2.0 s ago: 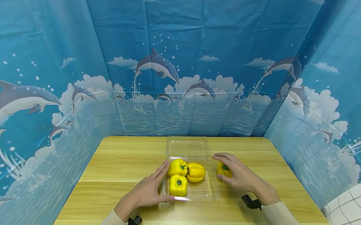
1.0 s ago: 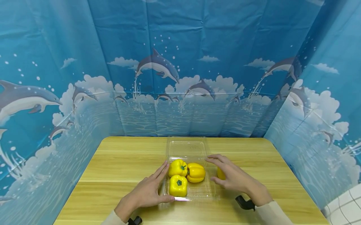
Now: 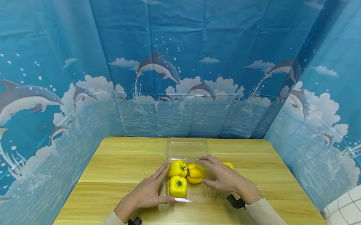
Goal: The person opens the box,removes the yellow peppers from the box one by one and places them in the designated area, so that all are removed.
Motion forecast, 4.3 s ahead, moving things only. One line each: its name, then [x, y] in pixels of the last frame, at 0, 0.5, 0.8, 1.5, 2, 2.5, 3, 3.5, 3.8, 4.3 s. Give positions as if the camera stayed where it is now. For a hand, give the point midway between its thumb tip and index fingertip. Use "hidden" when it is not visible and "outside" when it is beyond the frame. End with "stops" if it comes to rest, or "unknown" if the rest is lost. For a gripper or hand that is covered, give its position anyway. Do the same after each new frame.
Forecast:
yellow bell pepper: [196, 173] [196, 173] [196, 173] [195, 175] [195, 178] [196, 181] stops
right hand: [204, 171] [200, 172] [198, 172] [197, 174] [195, 178] [196, 180] stops

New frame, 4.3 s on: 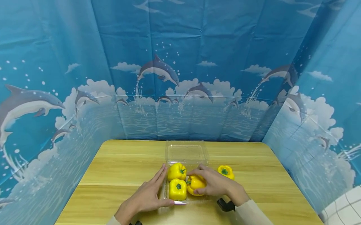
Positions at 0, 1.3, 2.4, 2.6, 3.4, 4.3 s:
yellow bell pepper: [196, 185] [200, 184] [202, 183] [203, 181] [208, 178] [213, 174]
right hand: [195, 183] [199, 182] [202, 180] [204, 180] [210, 177] [216, 173]

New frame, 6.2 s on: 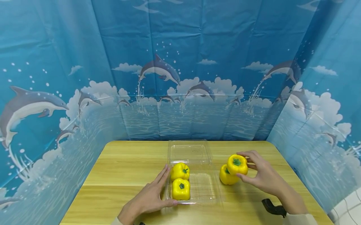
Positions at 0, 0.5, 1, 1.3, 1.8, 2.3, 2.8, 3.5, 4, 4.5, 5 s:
yellow bell pepper: [237, 165] [242, 164] [246, 164] [247, 164] [249, 164] [250, 166] [250, 169] [249, 172] stops
right hand: [241, 164] [246, 164] [249, 163] [251, 163] [253, 162] [254, 164] [254, 167] [253, 170] stops

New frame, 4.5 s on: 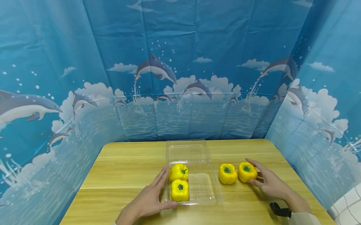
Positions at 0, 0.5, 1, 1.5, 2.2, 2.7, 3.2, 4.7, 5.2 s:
right hand: [252, 170] [251, 170] [251, 169] [249, 167] [248, 167] [247, 167] [243, 169] [232, 174] [230, 176]

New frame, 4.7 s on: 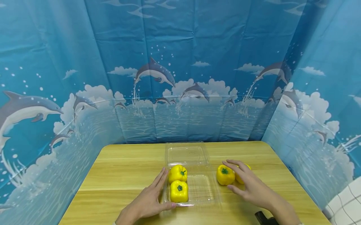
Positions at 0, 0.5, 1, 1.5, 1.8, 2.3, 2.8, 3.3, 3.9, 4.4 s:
right hand: [230, 174] [228, 176] [225, 177] [221, 179] [218, 180] [214, 183] [208, 184] [202, 186] [194, 187] [189, 189]

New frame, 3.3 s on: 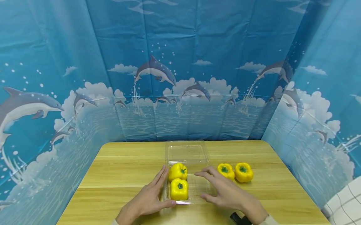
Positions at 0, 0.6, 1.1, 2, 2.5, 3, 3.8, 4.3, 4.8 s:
right hand: [202, 185] [194, 186] [189, 187] [183, 188] [180, 189] [180, 190] [180, 190] [182, 188] [185, 186]

